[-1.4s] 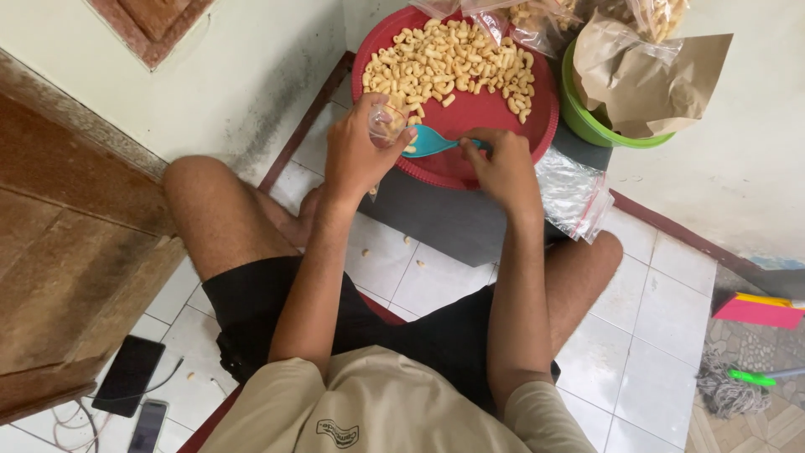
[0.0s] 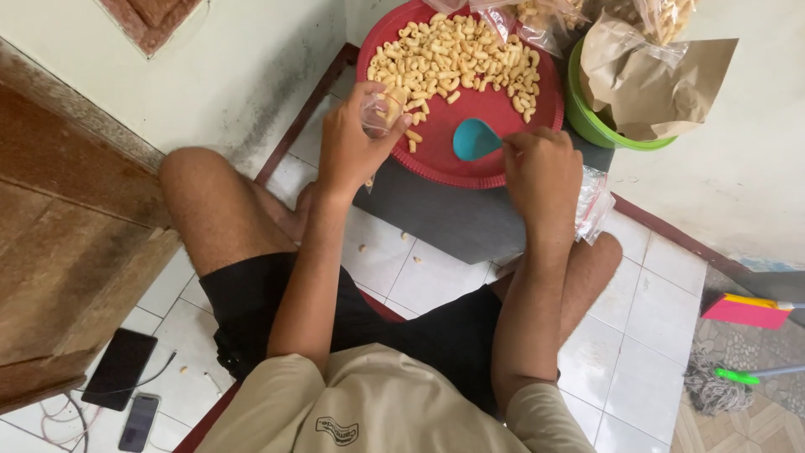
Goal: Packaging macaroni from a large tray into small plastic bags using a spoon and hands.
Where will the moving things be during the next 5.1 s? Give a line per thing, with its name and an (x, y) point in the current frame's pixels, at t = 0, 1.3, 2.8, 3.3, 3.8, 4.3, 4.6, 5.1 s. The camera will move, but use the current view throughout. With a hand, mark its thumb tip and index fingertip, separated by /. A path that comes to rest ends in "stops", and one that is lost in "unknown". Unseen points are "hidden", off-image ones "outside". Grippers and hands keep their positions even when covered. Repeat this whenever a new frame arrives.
teal plastic spoon: (488, 141) (470, 99) (439, 133) (475, 110) (460, 97) (465, 88) (489, 127) (434, 133)
small clear zip bag: (381, 116) (415, 129) (389, 117) (391, 120) (404, 124) (402, 125) (383, 119) (383, 123)
left hand: (408, 122)/(384, 93) (441, 145)/(421, 114) (420, 127)/(396, 102) (419, 127)/(396, 102) (430, 135)/(406, 108) (429, 136)/(407, 107) (408, 125)/(387, 99) (413, 130)/(390, 110)
right hand: (508, 146)/(506, 139) (502, 126)/(493, 109) (463, 140)/(456, 134) (505, 129)/(495, 119) (493, 127)/(484, 109) (492, 124)/(485, 103) (504, 140)/(502, 130) (455, 143)/(450, 140)

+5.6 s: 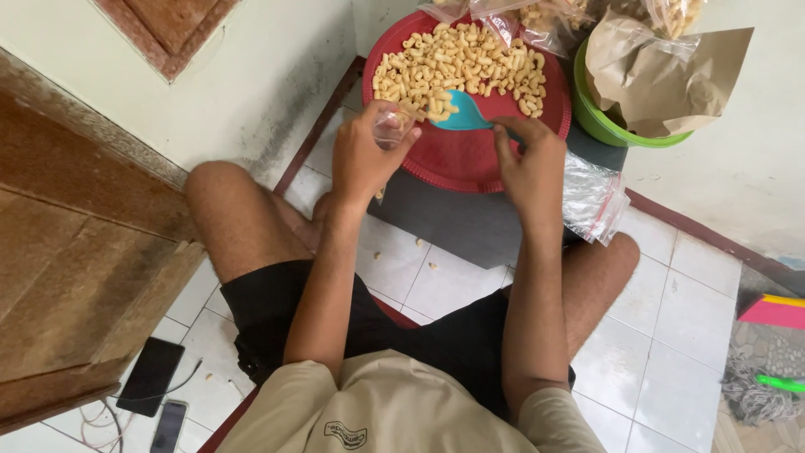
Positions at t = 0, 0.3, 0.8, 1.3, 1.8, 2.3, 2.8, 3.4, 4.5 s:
teal plastic spoon: (472, 117) (486, 89) (487, 85) (485, 83) (536, 102) (562, 106) (538, 114) (555, 100) (476, 159)
small clear zip bag: (391, 127) (419, 125) (429, 119) (431, 111) (433, 109) (443, 94) (466, 89) (485, 96) (440, 62)
left hand: (422, 135)/(400, 113) (444, 139)/(423, 112) (453, 129)/(431, 102) (459, 119)/(430, 90) (459, 124)/(436, 71) (468, 104)/(450, 55) (490, 120)/(485, 52) (496, 121)/(490, 62) (456, 63)/(447, 36)
right hand: (498, 131)/(489, 124) (520, 124)/(510, 105) (520, 123)/(513, 100) (516, 131)/(515, 102) (558, 131)/(561, 111) (571, 134)/(576, 116) (561, 134)/(561, 133) (580, 143)/(578, 118) (516, 171)/(511, 158)

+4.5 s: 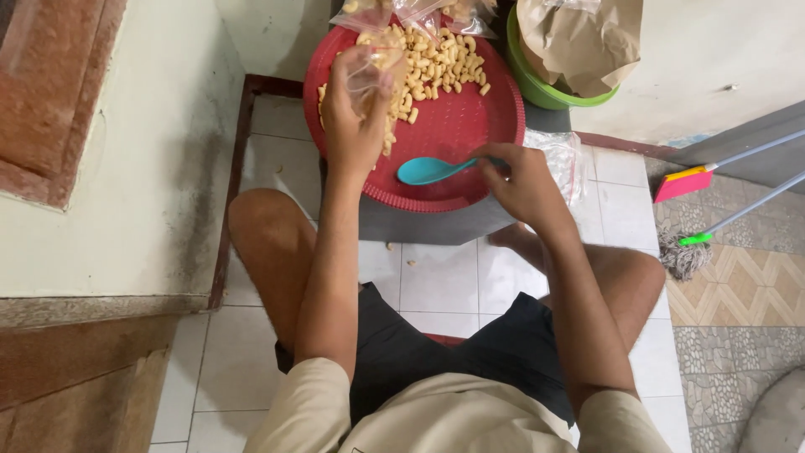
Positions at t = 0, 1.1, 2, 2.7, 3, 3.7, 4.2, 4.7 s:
teal plastic spoon: (440, 169) (473, 72) (485, 74) (435, 118) (478, 68) (474, 91) (459, 91) (490, 43)
small clear zip bag: (375, 83) (406, 100) (395, 92) (391, 90) (393, 94) (386, 91) (387, 92) (392, 96)
left hand: (393, 79)/(374, 52) (419, 115)/(401, 66) (403, 106)/(394, 64) (409, 104)/(387, 57) (412, 107)/(389, 60) (406, 103)/(382, 60) (409, 104)/(382, 59) (414, 112)/(390, 61)
right hand: (486, 171)/(475, 156) (512, 118)/(504, 88) (515, 119)/(511, 91) (475, 137)/(465, 121) (512, 111)/(505, 85) (499, 106)/(493, 95) (505, 115)/(493, 97) (530, 94)/(518, 65)

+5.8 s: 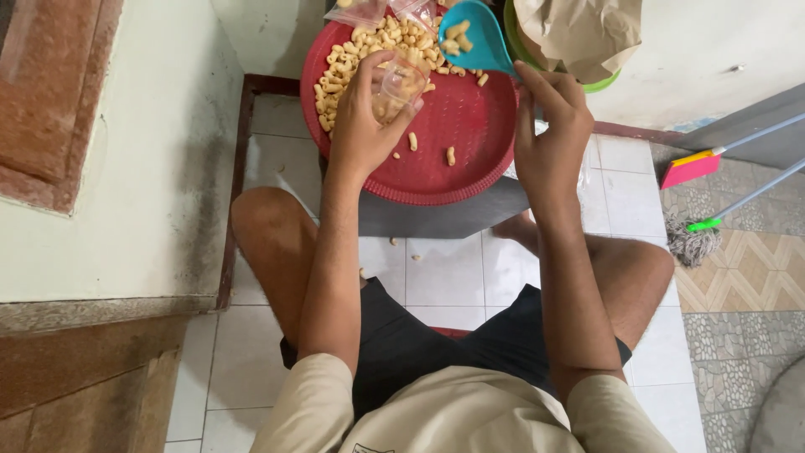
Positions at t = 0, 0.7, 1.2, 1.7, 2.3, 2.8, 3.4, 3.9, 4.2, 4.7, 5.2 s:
teal plastic spoon: (485, 49) (517, 76) (440, 100) (479, 40) (464, 47) (451, 109) (479, 55) (498, 62) (480, 130) (407, 164) (482, 71)
right hand: (520, 92)/(513, 67) (536, 100)/(531, 97) (477, 121)/(467, 106) (519, 94)/(506, 64) (507, 100)/(490, 66) (483, 130)/(470, 122) (515, 108)/(506, 78) (526, 104)/(522, 78) (511, 146)/(505, 131) (453, 165)/(441, 159) (517, 114)/(512, 89)

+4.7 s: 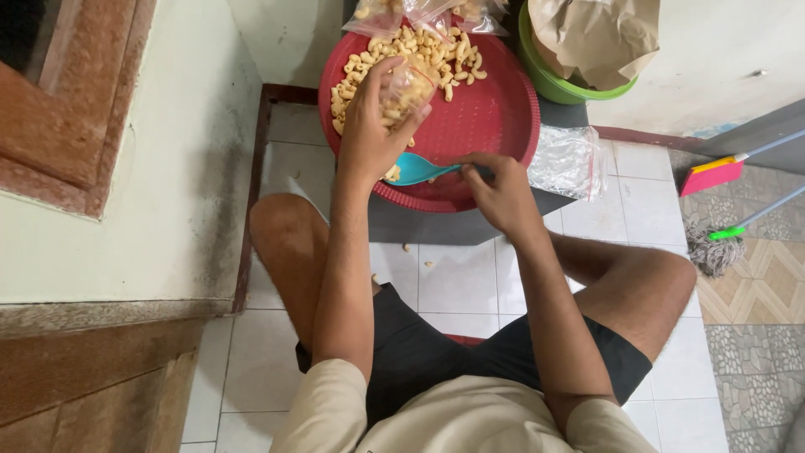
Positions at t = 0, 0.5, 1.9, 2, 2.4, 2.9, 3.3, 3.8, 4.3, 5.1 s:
teal plastic spoon: (425, 170) (503, 79) (504, 129) stops
small clear zip bag: (406, 92) (410, 96) (447, 121) (454, 119) (449, 127) (461, 144) (462, 144) (458, 150) (464, 148) (459, 156)
left hand: (426, 110)/(402, 61) (429, 112)/(408, 64) (469, 144)/(459, 86) (473, 151)/(460, 95) (469, 132)/(450, 105) (466, 141)/(460, 118) (469, 131)/(456, 113) (469, 138)/(459, 121) (467, 146)/(463, 124) (460, 142)/(446, 123)
right hand: (470, 171)/(458, 165) (536, 121)/(531, 96) (437, 169)/(456, 135) (439, 165)/(457, 139) (463, 144)/(450, 153) (484, 140)/(465, 144) (491, 135)/(476, 152) (490, 139)/(482, 157) (488, 141)/(488, 139) (481, 134)/(477, 138)

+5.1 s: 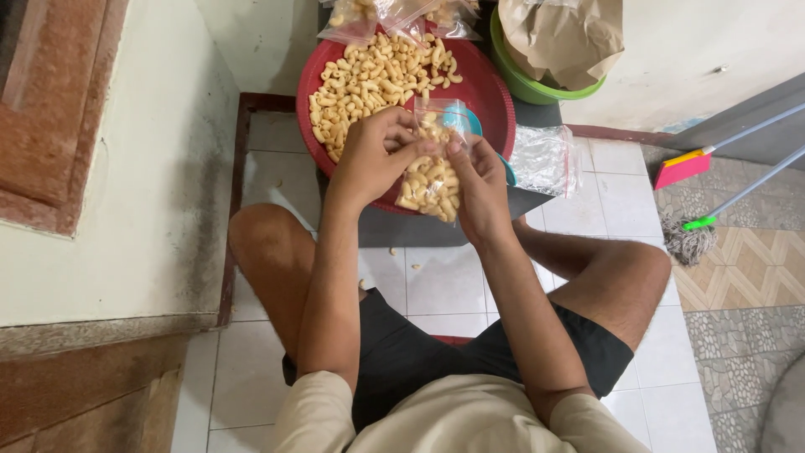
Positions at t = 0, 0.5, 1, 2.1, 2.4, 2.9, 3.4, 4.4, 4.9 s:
small clear zip bag: (434, 162) (428, 167) (433, 157) (471, 193) (471, 195) (483, 191) (538, 185) (523, 28) outside
left hand: (434, 149)/(419, 130) (418, 130)/(413, 113) (423, 115)/(416, 112) (477, 170)/(477, 167) (476, 175)/(472, 170) (461, 167)/(453, 165) (406, 144)/(403, 142) outside outside
right hand: (454, 140)/(451, 144) (453, 139)/(448, 145) (460, 137)/(456, 147) (483, 165)/(482, 168) (478, 171)/(476, 173) (509, 167)/(505, 171) (571, 162)/(567, 168) (618, 170)/(610, 170) (619, 161)/(609, 161)

